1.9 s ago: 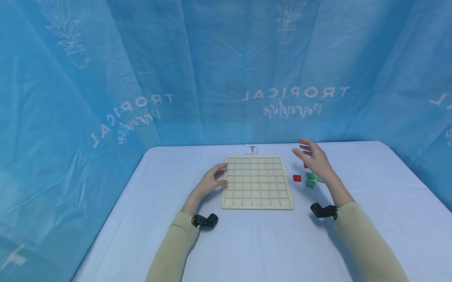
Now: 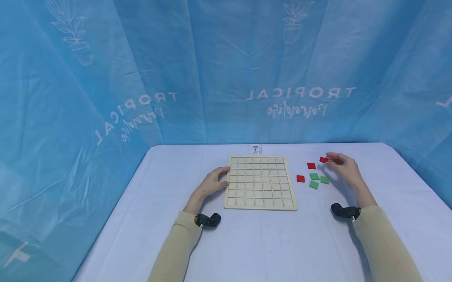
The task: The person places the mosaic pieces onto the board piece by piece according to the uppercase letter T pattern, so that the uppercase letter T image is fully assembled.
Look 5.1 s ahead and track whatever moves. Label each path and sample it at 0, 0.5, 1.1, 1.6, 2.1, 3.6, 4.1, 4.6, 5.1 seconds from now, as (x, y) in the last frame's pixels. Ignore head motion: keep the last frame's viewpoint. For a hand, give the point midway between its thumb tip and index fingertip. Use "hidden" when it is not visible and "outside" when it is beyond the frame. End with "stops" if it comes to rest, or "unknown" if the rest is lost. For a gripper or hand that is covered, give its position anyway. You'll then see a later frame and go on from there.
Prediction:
red square mosaic tile: (323, 160) (302, 149) (267, 150) (251, 156) (249, 162) (249, 166) stops
right hand: (320, 157) (298, 147) (263, 148) (248, 153) (245, 160) (254, 146) (298, 142) (311, 153) (309, 161)

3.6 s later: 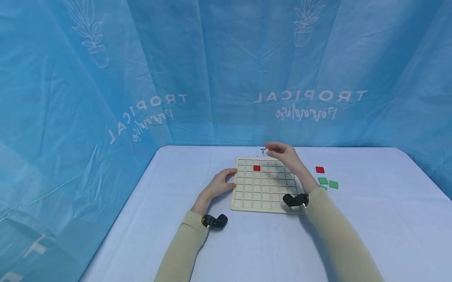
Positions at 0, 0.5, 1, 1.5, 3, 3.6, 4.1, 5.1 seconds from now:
red square mosaic tile: (320, 170) (320, 170) (320, 170) (320, 170) (318, 150) (287, 149) (271, 154) (266, 168)
right hand: (262, 149) (307, 144) (320, 157) (318, 164) (314, 148) (284, 147) (268, 152) (262, 165)

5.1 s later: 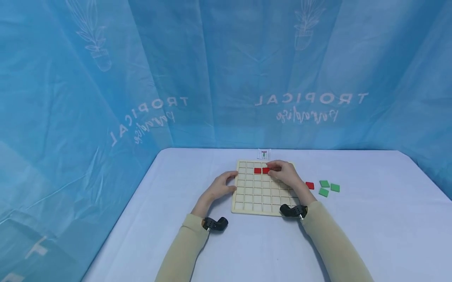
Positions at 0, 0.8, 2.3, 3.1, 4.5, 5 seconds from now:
red square mosaic tile: (310, 186) (310, 186) (310, 186) (310, 185) (280, 160) (276, 163)
right hand: (262, 167) (265, 161) (305, 179) (306, 182) (276, 158) (272, 161)

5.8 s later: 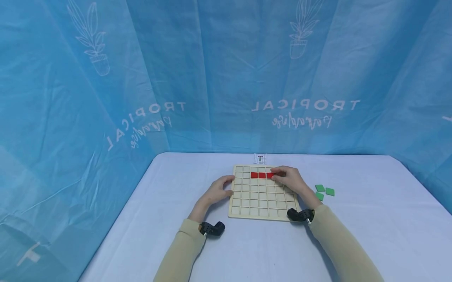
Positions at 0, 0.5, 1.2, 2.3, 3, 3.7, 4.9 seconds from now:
green square mosaic tile: (330, 191) (330, 191) (330, 191) (330, 191) (331, 190) (311, 165) (265, 167)
right hand: (266, 173) (265, 173) (307, 158) (328, 190) (328, 188) (310, 164) (263, 165)

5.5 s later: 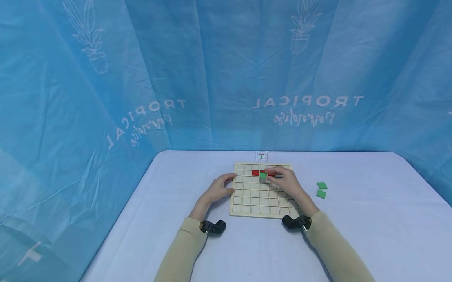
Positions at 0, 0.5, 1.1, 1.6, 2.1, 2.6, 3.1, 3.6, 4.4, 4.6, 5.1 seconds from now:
green square mosaic tile: (322, 186) (322, 186) (322, 186) (322, 186) (322, 186) (322, 186) (322, 185) (323, 183) (305, 166) (294, 166) (274, 170)
right hand: (260, 174) (260, 177) (260, 175) (285, 160) (316, 170) (321, 180) (319, 182) (321, 180) (303, 163) (291, 163) (272, 167)

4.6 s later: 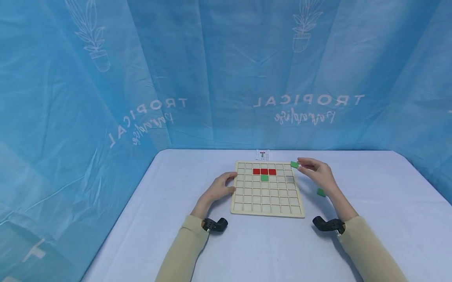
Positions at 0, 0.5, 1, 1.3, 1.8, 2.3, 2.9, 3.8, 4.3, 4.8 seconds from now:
green square mosaic tile: (295, 164) (275, 168) (266, 178) (266, 182) stops
green square mosaic tile: (321, 193) (321, 193) (321, 193) (321, 193) (321, 193) (321, 193) (321, 193) (321, 192) (323, 188) (316, 170)
right hand: (292, 162) (273, 166) (264, 175) (262, 180) (261, 182) (273, 167) (322, 171) (317, 190) (319, 185) (314, 169)

